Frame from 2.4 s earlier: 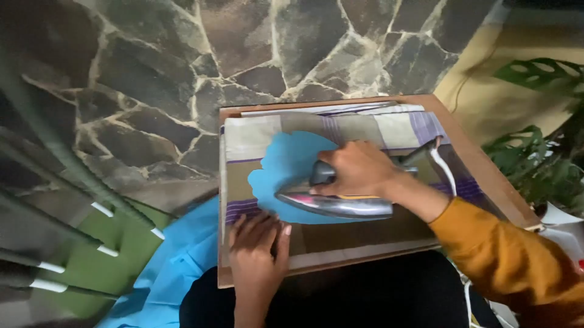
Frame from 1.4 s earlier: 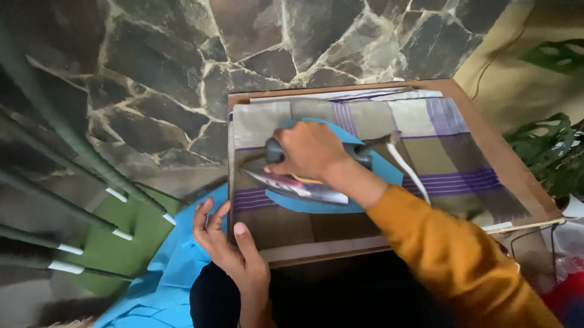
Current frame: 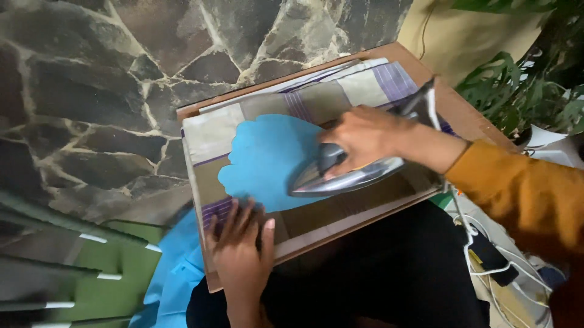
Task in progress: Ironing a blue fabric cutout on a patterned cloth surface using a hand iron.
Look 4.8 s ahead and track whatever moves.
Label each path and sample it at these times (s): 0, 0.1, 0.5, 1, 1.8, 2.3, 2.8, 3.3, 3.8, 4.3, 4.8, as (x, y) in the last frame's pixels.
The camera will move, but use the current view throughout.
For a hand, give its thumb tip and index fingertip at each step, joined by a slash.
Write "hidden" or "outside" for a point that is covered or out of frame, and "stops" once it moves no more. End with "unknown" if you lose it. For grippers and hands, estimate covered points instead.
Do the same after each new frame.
silver and dark grey clothes iron: (351, 167) (359, 164) (306, 177) (248, 171) (275, 196) (344, 172) (267, 144) (303, 160) (296, 124) (346, 165) (273, 163)
left hand: (271, 222)/(263, 211) (267, 220)/(262, 211) (249, 225)/(247, 219) (224, 234)/(231, 231) (195, 248)/(171, 233) (267, 228)/(257, 215) (262, 228)/(254, 219) (263, 229)/(254, 222) (260, 230)/(253, 221) (256, 228)/(251, 224) (249, 229)/(247, 225)
right hand: (332, 177)/(332, 151) (342, 170)/(341, 143) (280, 178)/(288, 149) (216, 171)/(228, 146) (251, 208)/(253, 177) (321, 179)/(320, 142) (237, 143)/(253, 120) (273, 159)/(288, 135) (267, 115)/(292, 94) (319, 160)/(324, 135) (243, 164)/(258, 142)

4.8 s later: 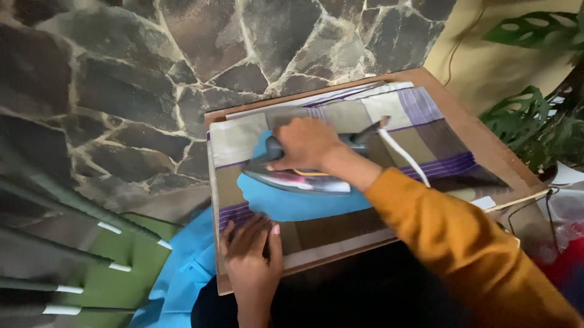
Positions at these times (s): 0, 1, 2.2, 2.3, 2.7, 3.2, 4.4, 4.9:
silver and dark grey clothes iron: (301, 170) (313, 200) (394, 135) (400, 131) (401, 130) stops
blue petal-shaped fabric cutout: (306, 179) (306, 179) (306, 179) (306, 179) (283, 180) (292, 145) (317, 182) (308, 195)
left hand: (275, 230)/(273, 226) (228, 239)/(214, 219) (278, 210)/(269, 180) (283, 171)/(272, 152) (258, 142)/(242, 138) (269, 99)/(261, 92) (302, 234)/(312, 229) (322, 260)/(310, 242)
right hand: (273, 169)/(289, 149) (284, 209)/(289, 181) (367, 121)/(389, 104) (376, 116)/(388, 97) (376, 114)/(390, 100) (380, 115)/(390, 98) (374, 116)/(391, 95) (370, 118)/(385, 102)

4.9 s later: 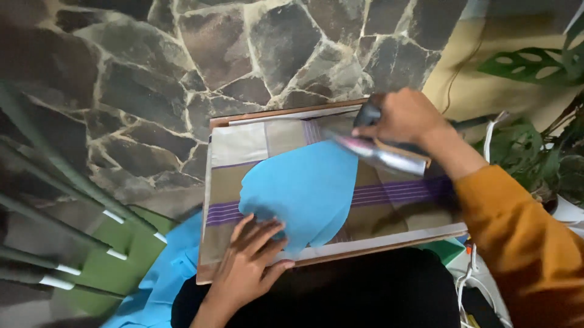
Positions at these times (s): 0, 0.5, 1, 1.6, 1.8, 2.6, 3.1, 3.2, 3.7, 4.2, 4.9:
silver and dark grey clothes iron: (385, 144) (298, 179) (284, 186) (277, 194) (286, 199) (352, 200) (290, 193) (273, 193) (280, 208) (341, 218) (273, 171)
left hand: (293, 263)/(284, 245) (272, 265)/(266, 246) (268, 263)/(262, 248) (269, 268)/(267, 248) (267, 272)/(263, 253) (224, 235)/(218, 233) (243, 244)/(233, 233) (241, 245)/(233, 236) (227, 254)/(220, 247) (260, 244)/(253, 232) (287, 251)/(275, 232)
right hand: (355, 133)/(371, 120) (269, 173)/(288, 161) (256, 182)/(271, 162) (251, 192)/(266, 169) (258, 201)/(263, 170) (346, 205)/(347, 186) (270, 193)/(284, 173) (248, 194)/(270, 171) (258, 208)/(268, 188) (325, 220)/(329, 189) (245, 166)/(263, 143)

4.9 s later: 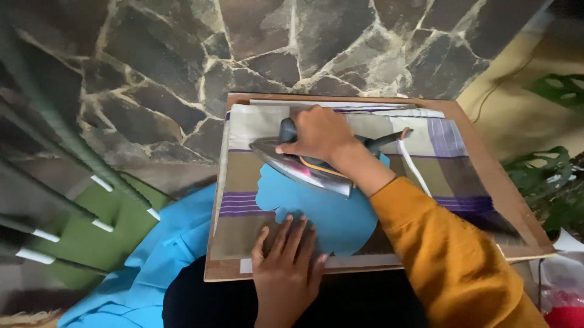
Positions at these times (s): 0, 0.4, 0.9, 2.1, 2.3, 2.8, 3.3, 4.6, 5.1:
silver and dark grey clothes iron: (310, 161) (360, 192) (360, 153) (368, 186) (336, 179) (347, 209) (334, 216) (313, 166) (355, 174)
left hand: (325, 254)/(313, 230) (340, 261)/(317, 233) (332, 257)/(319, 234) (320, 256)/(318, 244) (321, 256)/(317, 245) (320, 258)/(317, 251) (300, 281)/(298, 269) (309, 257)/(309, 242) (310, 257)/(308, 242)
right hand: (282, 151)/(304, 129) (332, 183)/(356, 163) (333, 138)/(362, 124) (345, 181)/(370, 168) (310, 169)/(330, 159) (327, 202)/(337, 187) (316, 215)/(329, 194) (286, 151)/(304, 128) (333, 158)/(360, 145)

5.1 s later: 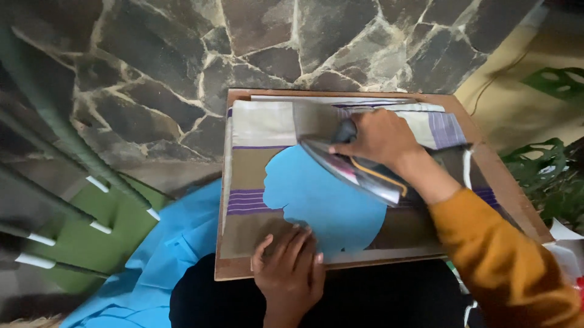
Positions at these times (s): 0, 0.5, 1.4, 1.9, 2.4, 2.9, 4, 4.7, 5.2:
silver and dark grey clothes iron: (358, 167) (388, 180) (393, 191) (328, 164) (336, 203) (354, 211) (357, 206) (356, 215) (368, 233)
left hand: (318, 253)/(315, 238) (321, 257)/(319, 244) (323, 257)/(319, 244) (318, 259)/(317, 245) (320, 263)/(320, 253) (320, 271)/(320, 264) (322, 260)/(321, 248) (306, 271)/(307, 256) (290, 273)/(295, 253)
right hand: (335, 151)/(362, 137) (367, 168)/(386, 155) (373, 179)/(380, 167) (302, 157)/(324, 145) (310, 195)/(328, 176) (333, 210)/(343, 189) (337, 203)/(351, 175) (336, 215)/(343, 193) (354, 239)/(366, 213)

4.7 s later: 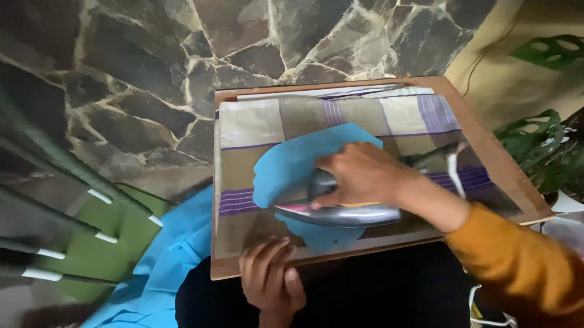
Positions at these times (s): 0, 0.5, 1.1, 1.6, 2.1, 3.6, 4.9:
silver and dark grey clothes iron: (342, 206) (355, 223) (322, 191) (352, 166) (398, 139) (414, 136) (308, 121)
blue petal-shaped fabric cutout: (316, 180) (316, 180) (316, 180) (316, 180) (316, 180) (300, 160) (285, 170)
left hand: (293, 264)/(294, 250) (277, 268)/(283, 247) (310, 254)/(307, 235) (307, 252)/(304, 239) (325, 254)/(314, 238) (263, 103)/(254, 103) (273, 214)/(246, 185)
right hand: (322, 208)/(328, 185) (341, 230)/(351, 203) (297, 189)/(316, 163) (327, 157)/(349, 141) (374, 119)/(391, 105) (390, 115)/(411, 101) (279, 108)/(299, 90)

